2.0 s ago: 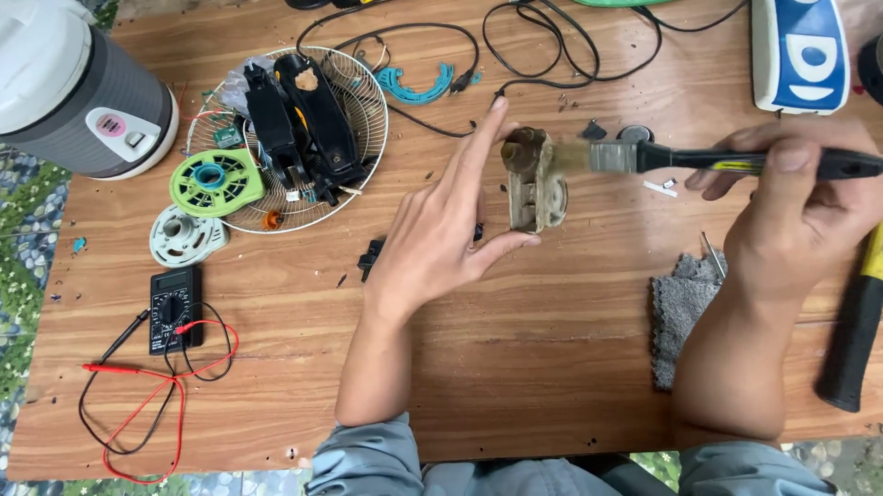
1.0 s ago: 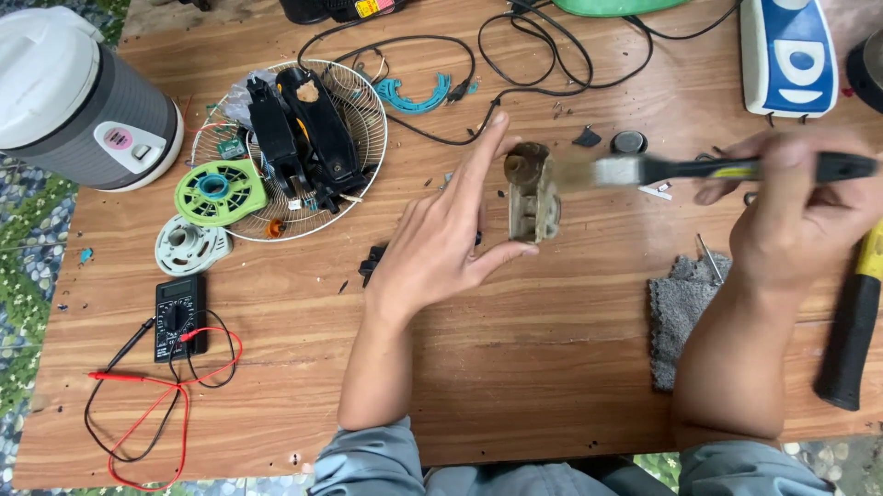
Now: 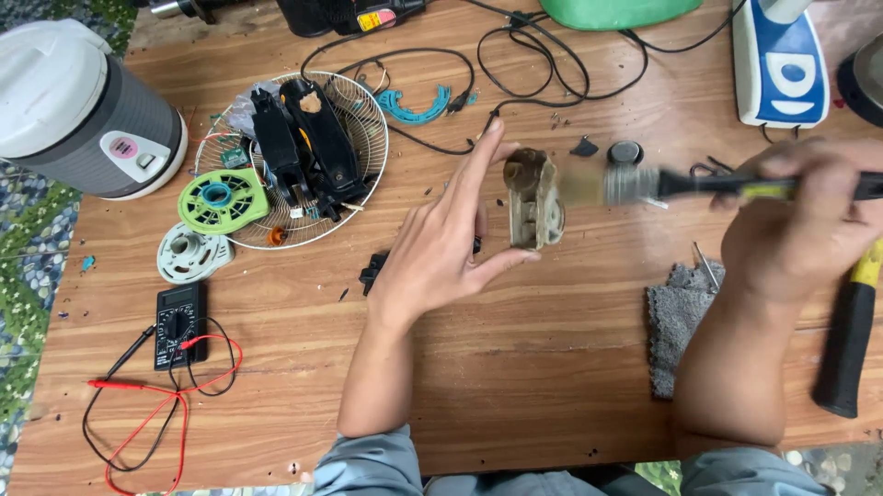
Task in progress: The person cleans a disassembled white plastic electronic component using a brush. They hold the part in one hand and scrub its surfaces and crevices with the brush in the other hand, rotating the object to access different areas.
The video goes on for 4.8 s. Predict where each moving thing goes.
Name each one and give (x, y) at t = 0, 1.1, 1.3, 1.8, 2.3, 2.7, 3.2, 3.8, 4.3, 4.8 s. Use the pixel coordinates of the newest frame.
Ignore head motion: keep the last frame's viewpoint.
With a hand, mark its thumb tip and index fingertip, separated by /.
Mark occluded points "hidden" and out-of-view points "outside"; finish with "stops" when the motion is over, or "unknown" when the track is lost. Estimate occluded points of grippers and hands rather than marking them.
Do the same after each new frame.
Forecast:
white plastic gearbox housing: (533, 200) (533, 197) (528, 197) (527, 193) (532, 196) (532, 203) (540, 201) (551, 208) (541, 203) (544, 200)
black-handled paintbrush: (720, 185) (721, 141) (704, 158) (708, 148) (722, 149) (718, 197) (727, 197) (742, 173) (734, 199) (736, 185)
left hand: (537, 255)/(492, 131) (541, 260)/(488, 126) (538, 256)/(484, 128) (539, 254)/(486, 129) (536, 259)/(476, 135) (541, 261)/(477, 136) (543, 267)/(475, 140) (545, 273)/(492, 148) (544, 265)/(486, 148) (543, 264)/(482, 146)
right hand: (812, 163)/(780, 170) (809, 124)/(778, 142) (809, 136)/(771, 144) (800, 137)/(769, 142) (826, 144)/(773, 145) (823, 158)/(775, 168) (838, 169)/(779, 179) (865, 156)/(811, 172) (849, 175)/(800, 185) (852, 158)/(794, 178)

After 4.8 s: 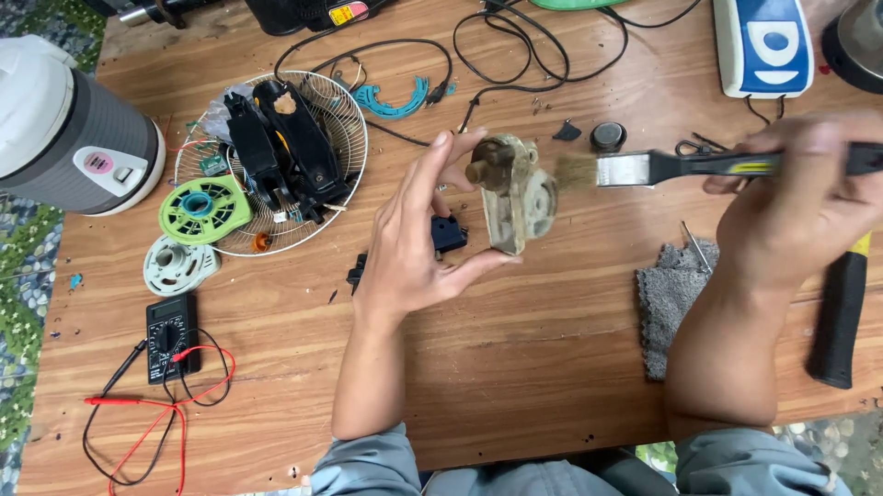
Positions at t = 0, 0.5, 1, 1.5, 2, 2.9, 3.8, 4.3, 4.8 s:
white plastic gearbox housing: (513, 193) (511, 188) (489, 162) (495, 164) (493, 169) (489, 173) (487, 182) (494, 176) (496, 181)
black-handled paintbrush: (712, 165) (703, 171) (690, 136) (675, 140) (628, 154) (622, 160) (658, 173) (660, 172) (742, 128)
left hand: (519, 258)/(445, 142) (522, 251)/(450, 138) (504, 220)/(415, 110) (512, 218)/(423, 108) (514, 210)/(438, 107) (522, 221)/(423, 105) (523, 225)/(443, 116) (524, 230)/(455, 116) (526, 233)/(442, 109)
right hand: (826, 131)/(771, 154) (809, 134)/(759, 154) (766, 100)/(734, 127) (755, 98)/(714, 123) (683, 122)/(654, 134) (676, 140)/(646, 140) (741, 145)/(692, 150) (767, 134)/(730, 150) (844, 120)/(786, 125)

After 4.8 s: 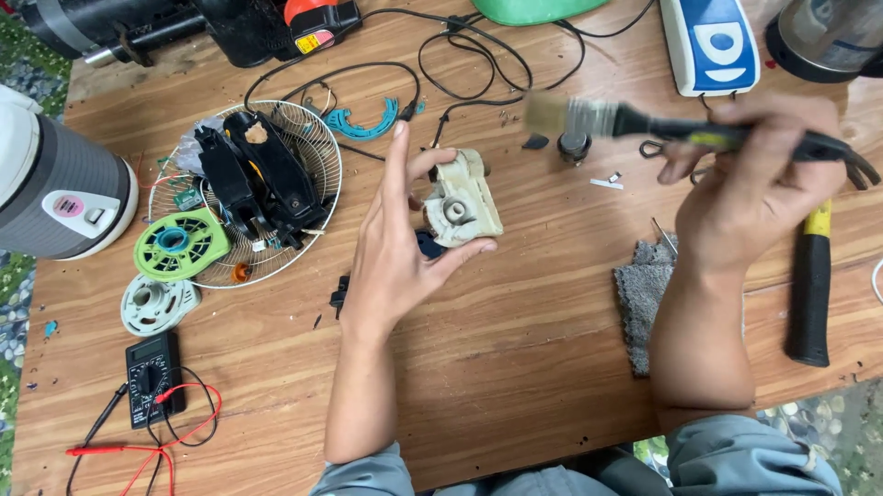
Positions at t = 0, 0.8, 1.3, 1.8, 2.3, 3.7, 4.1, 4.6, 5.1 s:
white plastic gearbox housing: (461, 197) (464, 189) (461, 192) (461, 194) (467, 199) (477, 206) stops
black-handled paintbrush: (683, 131) (585, 169) (587, 168) (670, 178) (611, 198) (633, 199) (623, 203) (638, 198) (621, 203)
left hand: (495, 244)/(401, 132) (497, 235)/(446, 154) (471, 237)/(444, 152) (491, 248)/(426, 155) (500, 252)/(427, 152) (509, 261)/(442, 153) (510, 259)/(441, 153) (509, 261)/(427, 149) (512, 262)/(428, 160)
right hand: (769, 119)/(724, 125) (637, 148)/(608, 151) (640, 141)/(608, 148) (774, 155)/(730, 160) (679, 162)/(646, 171) (708, 175)/(671, 182) (703, 174)/(664, 184) (726, 177)/(685, 180) (695, 180)/(655, 183)

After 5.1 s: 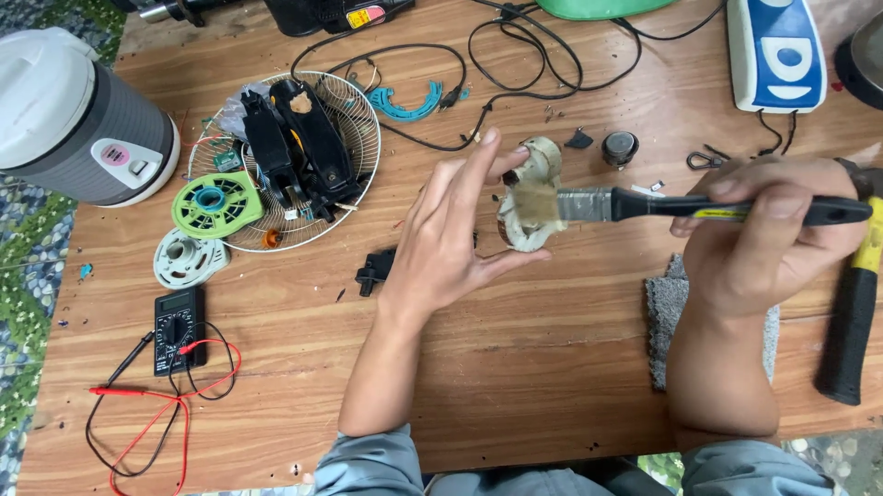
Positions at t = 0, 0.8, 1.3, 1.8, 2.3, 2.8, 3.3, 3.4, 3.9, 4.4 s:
black-handled paintbrush: (682, 207) (666, 212) (701, 228) (681, 221) (735, 176) (737, 189) (714, 202) (720, 179) (715, 188) (708, 216)
left hand: (553, 255)/(489, 140) (556, 255)/(497, 144) (561, 263)/(504, 148) (559, 263)/(502, 148) (559, 267)/(492, 150) (560, 268)/(503, 151) (562, 267)/(505, 152) (562, 269)/(503, 153) (559, 263)/(493, 149) (557, 260)/(494, 148)
right hand: (771, 190)/(719, 190) (759, 197)/(711, 201) (797, 204)/(755, 209) (789, 184)/(759, 194) (835, 169)/(790, 177) (863, 173)/(806, 176) (830, 170)/(789, 184) (819, 171)/(778, 188) (822, 165)/(773, 183) (812, 172)/(762, 191)

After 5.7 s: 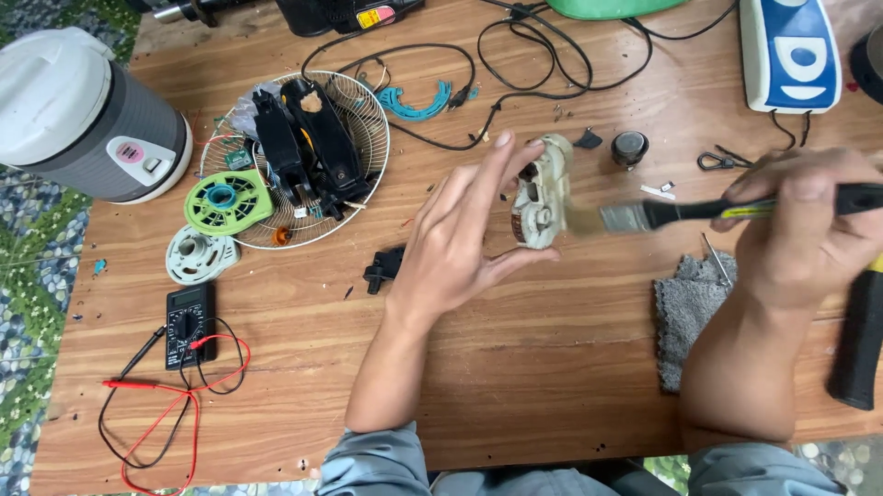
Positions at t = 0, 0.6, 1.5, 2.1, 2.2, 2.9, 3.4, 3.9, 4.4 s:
white plastic gearbox housing: (541, 192) (544, 191) (546, 191) (553, 196) (552, 197) (554, 200) stops
black-handled paintbrush: (713, 209) (736, 188) (759, 183) (779, 178) (752, 163) (768, 205) (794, 209) (752, 192) (776, 206)
left hand: (564, 255)/(500, 144) (562, 254)/(500, 142) (564, 254)/(502, 142) (572, 260)/(508, 142) (572, 262)/(507, 142) (574, 266)/(503, 148) stops
right hand: (832, 174)/(777, 193) (843, 184)/(783, 197) (847, 111)/(829, 115) (682, 178)/(707, 164) (663, 173)/(682, 160) (677, 199)/(704, 186) (712, 200)/(747, 183) (672, 193)/(691, 180) (671, 198)/(683, 186)

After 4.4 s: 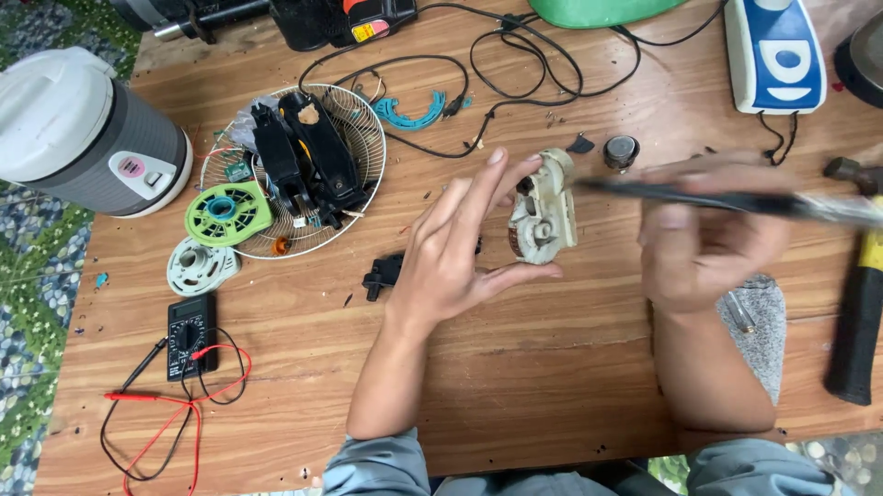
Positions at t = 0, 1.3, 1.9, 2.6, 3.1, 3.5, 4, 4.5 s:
white plastic gearbox housing: (544, 207) (538, 205) (532, 202) (534, 200) (538, 201) (536, 201) (560, 216) (543, 208)
black-handled paintbrush: (752, 203) (692, 229) (678, 215) (674, 228) (685, 202) (669, 195) (691, 190) (681, 208)
left hand: (567, 270)/(494, 157) (561, 274)/(479, 148) (559, 270)/(481, 142) (559, 266)/(474, 144) (567, 262)/(490, 153) (562, 262)/(497, 158) (581, 280)/(522, 167) (572, 275)/(492, 159)
right hand: (652, 198)/(664, 186) (611, 232)/(622, 219) (628, 228)/(609, 210) (626, 241)/(613, 224) (617, 216)/(612, 198) (607, 212)/(603, 194) (632, 222)/(626, 199) (635, 228)/(616, 219)

